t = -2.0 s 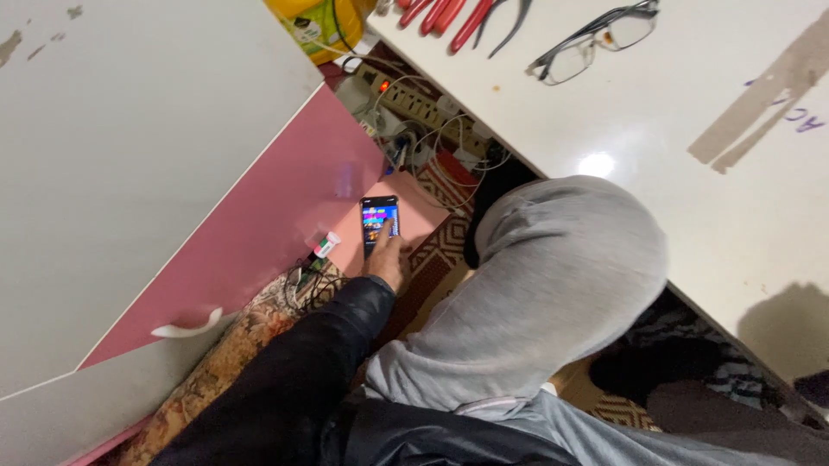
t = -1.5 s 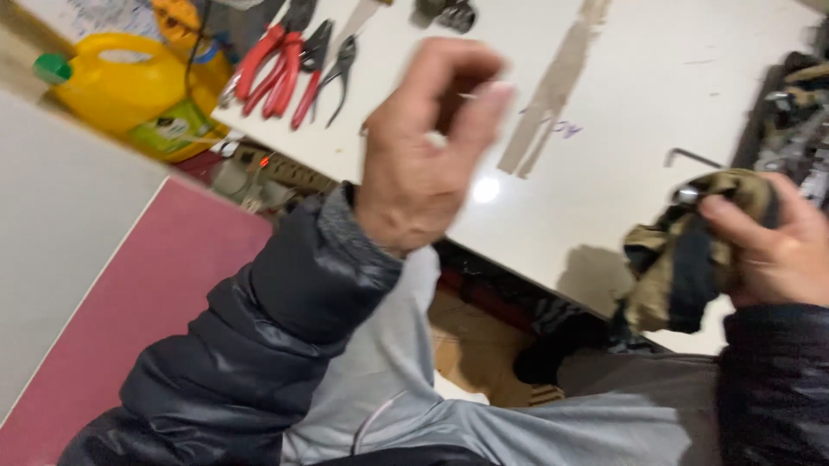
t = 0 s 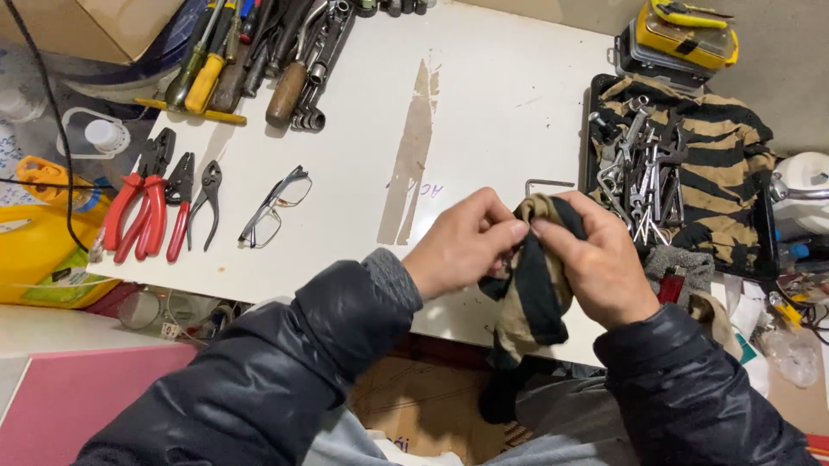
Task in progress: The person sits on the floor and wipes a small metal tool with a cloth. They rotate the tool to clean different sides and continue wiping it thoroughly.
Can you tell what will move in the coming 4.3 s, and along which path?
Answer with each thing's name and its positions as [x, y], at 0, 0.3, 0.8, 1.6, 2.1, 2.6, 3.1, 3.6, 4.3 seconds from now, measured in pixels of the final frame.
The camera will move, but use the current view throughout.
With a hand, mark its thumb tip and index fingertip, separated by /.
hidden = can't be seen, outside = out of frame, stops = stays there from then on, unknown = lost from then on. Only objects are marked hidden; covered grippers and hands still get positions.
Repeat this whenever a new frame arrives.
black and tan striped cloth: [531, 282] [535, 254] [530, 264] [511, 230] [510, 230] [504, 241] [498, 242] [507, 252] [501, 249]
small chrome socket: hidden [517, 221] [511, 224] hidden hidden [499, 191] [499, 187] hidden hidden
left hand: [521, 228]/[510, 231] [508, 211]/[500, 218] [501, 214]/[506, 223] [490, 205]/[503, 209] [489, 198]/[504, 198] [490, 200]/[503, 191] [485, 193]/[501, 184] [491, 193]/[506, 180] [485, 200]/[499, 187]
right hand: [537, 228]/[528, 211] [548, 216]/[545, 196] [542, 205]/[546, 182] [504, 222]/[503, 190] [503, 223]/[511, 196] [505, 231]/[501, 201] [501, 219]/[502, 188] [509, 204]/[510, 184] [504, 209]/[501, 195]

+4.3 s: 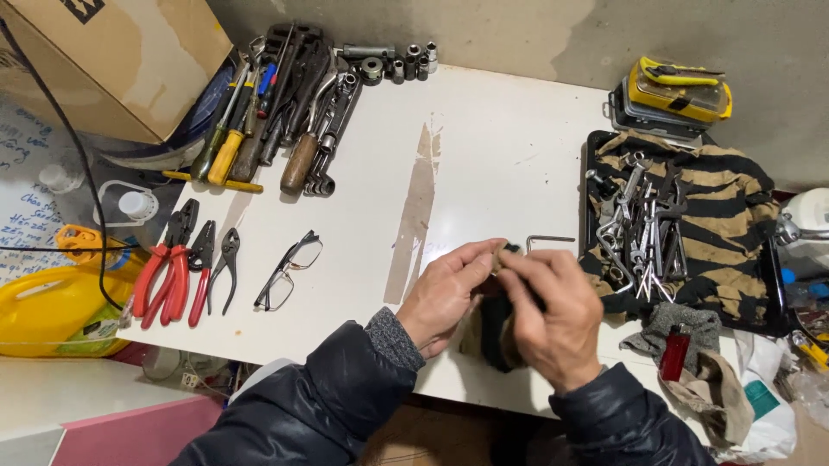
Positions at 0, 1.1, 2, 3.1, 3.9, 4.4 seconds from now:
small chrome socket: hidden [498, 249] hidden hidden [496, 262] [497, 269]
left hand: [485, 255]/[500, 240] [484, 262]/[503, 244] [480, 253]/[494, 239] [480, 256]/[493, 244] [480, 255]/[497, 250] [488, 259]/[499, 264]
right hand: [502, 267]/[499, 253] [500, 280]/[497, 265] [493, 274]/[493, 261] [500, 263]/[500, 251] [516, 255]/[515, 242] [510, 256]/[511, 235]

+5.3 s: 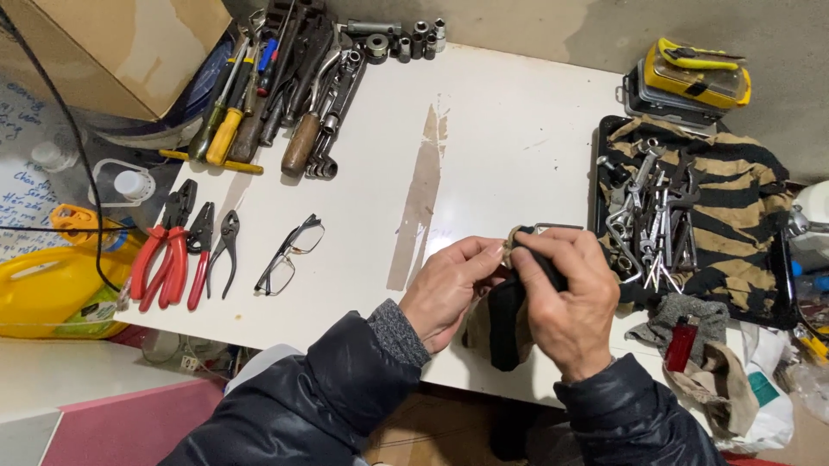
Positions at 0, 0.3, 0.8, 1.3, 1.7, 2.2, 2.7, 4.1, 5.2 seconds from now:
black and tan striped cloth: [510, 295] [506, 295] [514, 296] [514, 295] [518, 293] [514, 294] [515, 292] [517, 291] [529, 305]
small chrome socket: [510, 242] [511, 237] [508, 253] [506, 269] [511, 267] [509, 266] [506, 265] hidden hidden
left hand: [498, 245]/[510, 249] [494, 241]/[505, 243] [491, 251]/[508, 253] [499, 251]/[510, 252] [498, 252]/[511, 248] [499, 243]/[514, 244] [494, 249]/[510, 247] [497, 246]/[495, 247] [508, 264]/[502, 266]
right hand: [516, 250]/[517, 235] [502, 261]/[504, 248] [508, 254]/[509, 241] [517, 250]/[518, 237] [521, 245]/[524, 231] [514, 250]/[515, 237] [518, 246]/[520, 233] [514, 258]/[507, 238] [517, 265]/[516, 251]

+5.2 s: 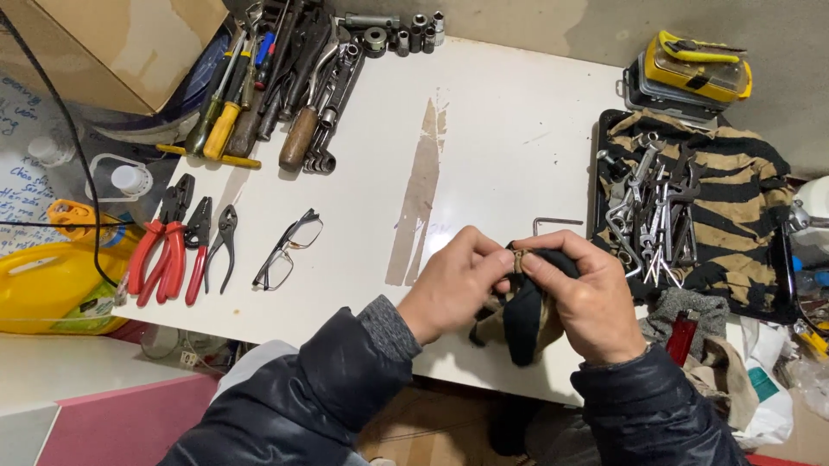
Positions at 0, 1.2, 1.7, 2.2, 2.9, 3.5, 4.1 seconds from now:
black and tan striped cloth: [527, 300] [527, 294] [526, 292] [520, 273] [529, 300] [525, 295] [499, 297]
small chrome socket: hidden [511, 259] [501, 265] [502, 261] [501, 253] [500, 247] [481, 236]
left hand: [506, 259]/[501, 261] [507, 255]/[499, 250] [497, 249]/[502, 254] [497, 242]/[504, 251] [516, 266]/[510, 266] [485, 242]/[505, 244] [470, 233]/[481, 232]
right hand: [515, 260]/[514, 245] [526, 255]/[516, 238] [516, 262]/[511, 246] [512, 258]/[511, 237] [525, 251]/[526, 231] [520, 251]/[524, 241] [498, 312]/[506, 285]

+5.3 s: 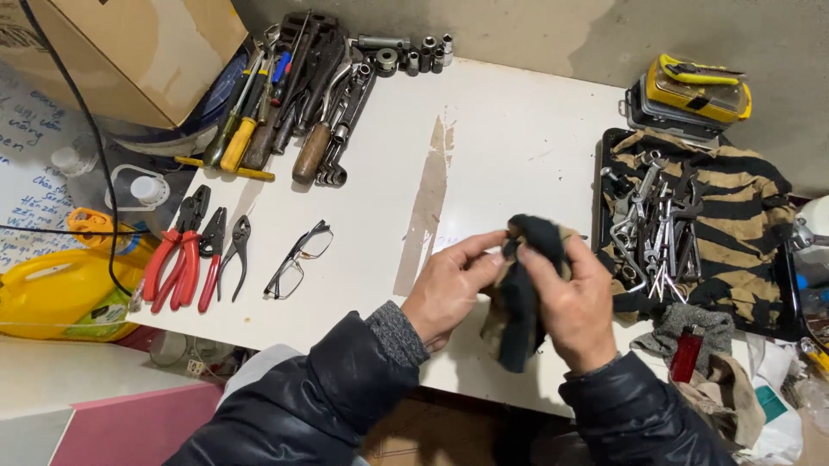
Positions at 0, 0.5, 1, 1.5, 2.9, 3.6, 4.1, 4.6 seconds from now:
black and tan striped cloth: [523, 290] [536, 275] [514, 289] [528, 269] [511, 282] [525, 309] [518, 304] [534, 291]
small chrome socket: hidden [499, 247] [499, 245] [498, 244] hidden hidden hidden [508, 297]
left hand: [497, 254]/[503, 233] [491, 248]/[499, 222] [497, 249]/[499, 228] [489, 243]/[497, 224] [491, 246]/[503, 230] [516, 270]/[504, 255] [500, 262]/[493, 270] [502, 280]/[503, 279]
right hand: [512, 255]/[517, 246] [521, 240]/[527, 234] [514, 263]/[518, 251] [530, 245]/[547, 214] [504, 270]/[515, 244] [523, 282]/[528, 252] [516, 293]/[515, 261] [554, 241]/[546, 243]

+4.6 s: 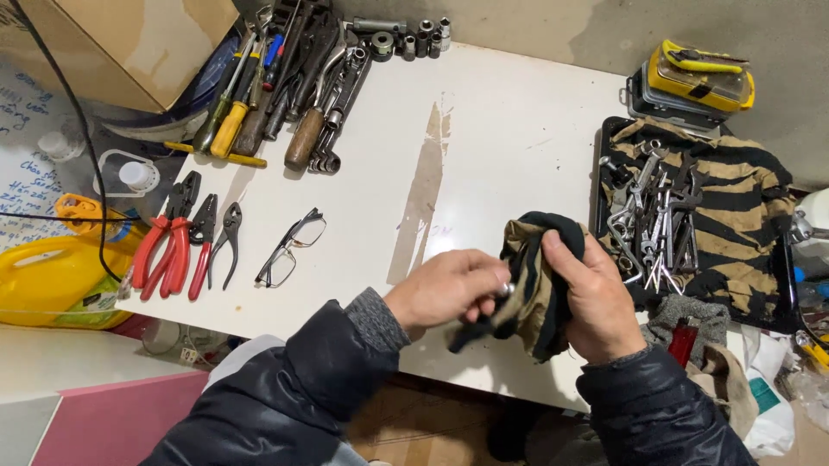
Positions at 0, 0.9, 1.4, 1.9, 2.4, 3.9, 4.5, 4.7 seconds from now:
black and tan striped cloth: [531, 282] [534, 278] [521, 275] [514, 276] [505, 297] [509, 295] [507, 299] [515, 300]
small chrome socket: [505, 289] [515, 287] [505, 272] hidden hidden [493, 277] [492, 276] hidden
left hand: [499, 272]/[500, 271] [521, 272]/[521, 282] [505, 250]/[509, 260] [496, 243]/[491, 256] [493, 250]/[489, 266] [494, 251]/[496, 265] [493, 251]/[497, 267] [506, 262]/[502, 271]
right hand: [552, 232]/[544, 233] [557, 228]/[550, 241] [533, 279]/[527, 264] [514, 275]/[509, 263] [512, 286]/[514, 276] [519, 271]/[513, 260] [521, 279]/[517, 261] [524, 263]/[525, 255]

